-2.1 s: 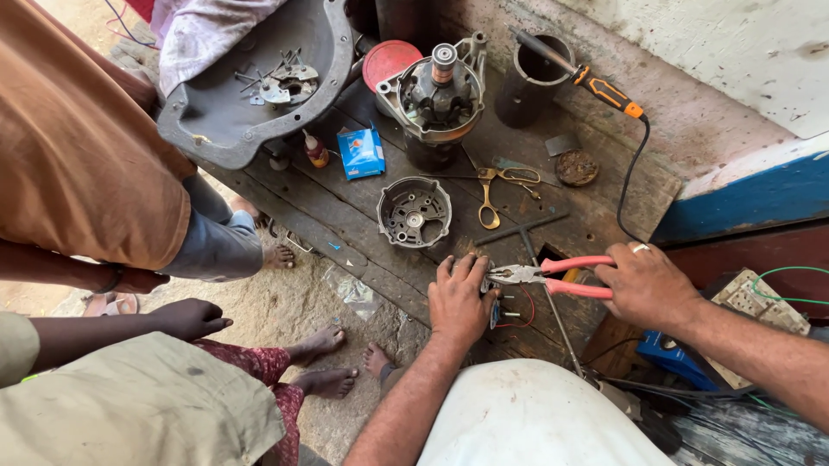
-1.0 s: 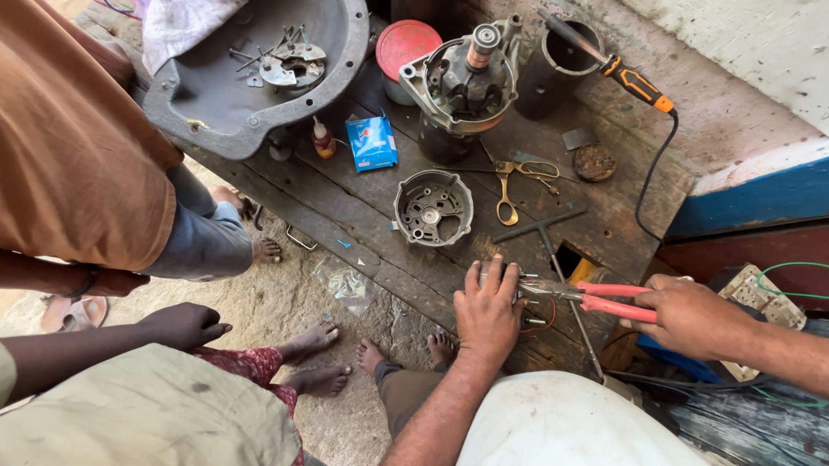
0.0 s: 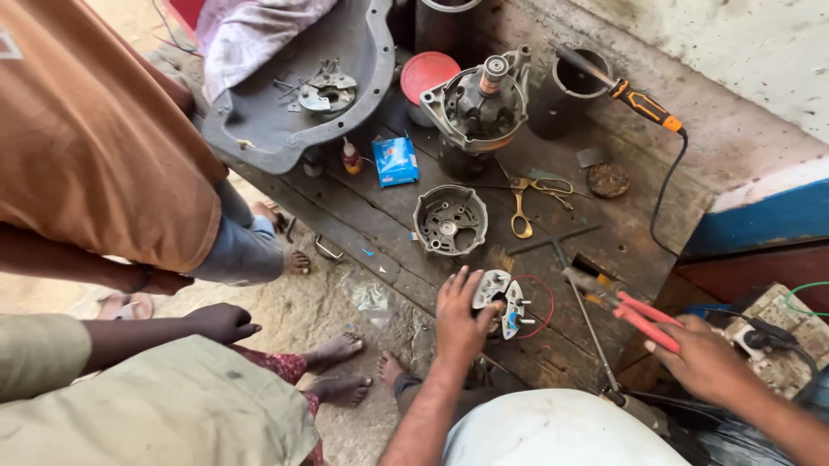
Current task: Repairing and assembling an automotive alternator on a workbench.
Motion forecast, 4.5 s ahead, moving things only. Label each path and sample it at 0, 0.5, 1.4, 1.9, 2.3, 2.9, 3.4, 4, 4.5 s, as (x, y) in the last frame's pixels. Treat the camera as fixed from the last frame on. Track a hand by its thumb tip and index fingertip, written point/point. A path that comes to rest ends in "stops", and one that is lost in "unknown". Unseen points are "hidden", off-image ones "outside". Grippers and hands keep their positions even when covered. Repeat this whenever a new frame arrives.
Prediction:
red-handled pliers: (618, 304) (633, 270) stops
stator with white rectifier plate: (497, 306) (494, 322) (490, 336) (490, 336) (490, 336) (490, 336) (488, 328) (478, 328) (487, 327)
left hand: (501, 308)/(481, 273) (481, 315)/(454, 285) (316, 356)/(346, 326) (324, 353)/(353, 316) (366, 342)/(381, 320) (408, 331)/(453, 303) (469, 341)/(450, 318) (475, 329)/(460, 300) (471, 329)/(455, 292)
right hand: (652, 355)/(654, 326) (618, 314)/(636, 302) (601, 335)/(616, 316) (492, 357)/(492, 344) (430, 362)/(425, 347) (467, 372)/(454, 355) (498, 309)/(495, 294) (472, 322)/(470, 306) (504, 299)/(501, 276)

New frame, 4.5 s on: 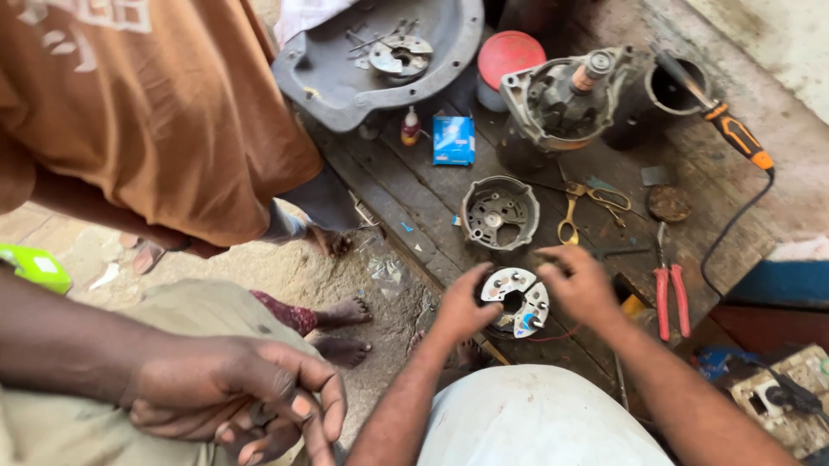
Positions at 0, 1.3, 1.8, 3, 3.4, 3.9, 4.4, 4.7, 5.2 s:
round metal alternator end cover: (500, 214) (500, 214) (517, 210) (583, 255) (576, 296) (530, 294) (530, 296) (527, 292) (524, 289)
left hand: (496, 302)/(485, 263) (462, 238)/(446, 240) (485, 237)/(469, 204) (546, 278)/(519, 220) (559, 283)/(578, 217) (500, 268)/(493, 253) (499, 269)/(496, 257) (495, 265)/(490, 256) (494, 265)/(489, 256)
right hand: (536, 278)/(537, 255) (570, 314)/(573, 315) (610, 285)/(599, 274) (597, 313)/(613, 252) (613, 307)/(585, 254) (557, 306)/(546, 292) (531, 325)/(538, 288) (529, 320)/(536, 283) (537, 314)/(544, 286)

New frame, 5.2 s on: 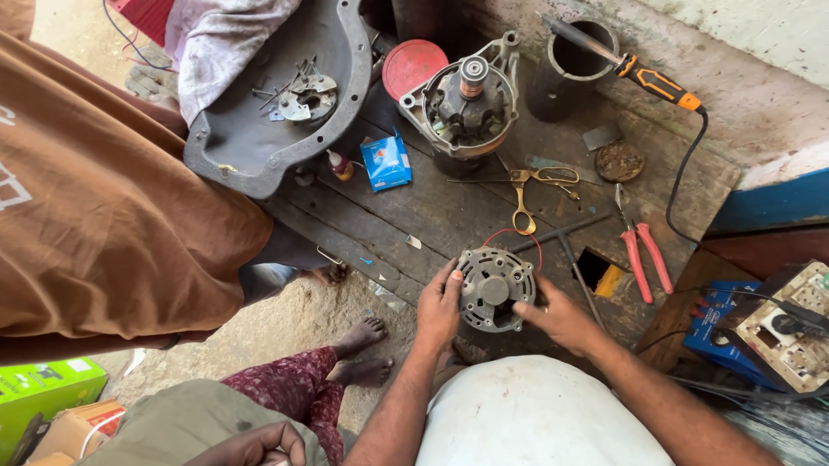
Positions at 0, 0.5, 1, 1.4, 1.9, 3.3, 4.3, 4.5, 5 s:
left hand: (459, 272)/(456, 260) (463, 273)/(458, 260) (459, 272)/(455, 259) (457, 269)/(454, 258) (456, 267)/(456, 258) (457, 247)/(462, 236) (458, 246)/(468, 236) stops
right hand: (517, 308)/(522, 273) (532, 280)/(525, 261) (532, 281)/(523, 260) (542, 289)/(528, 270) (512, 231)/(504, 232) (506, 256)/(498, 248) (514, 256)/(505, 248) (514, 254)/(504, 250) (524, 259)/(510, 246)

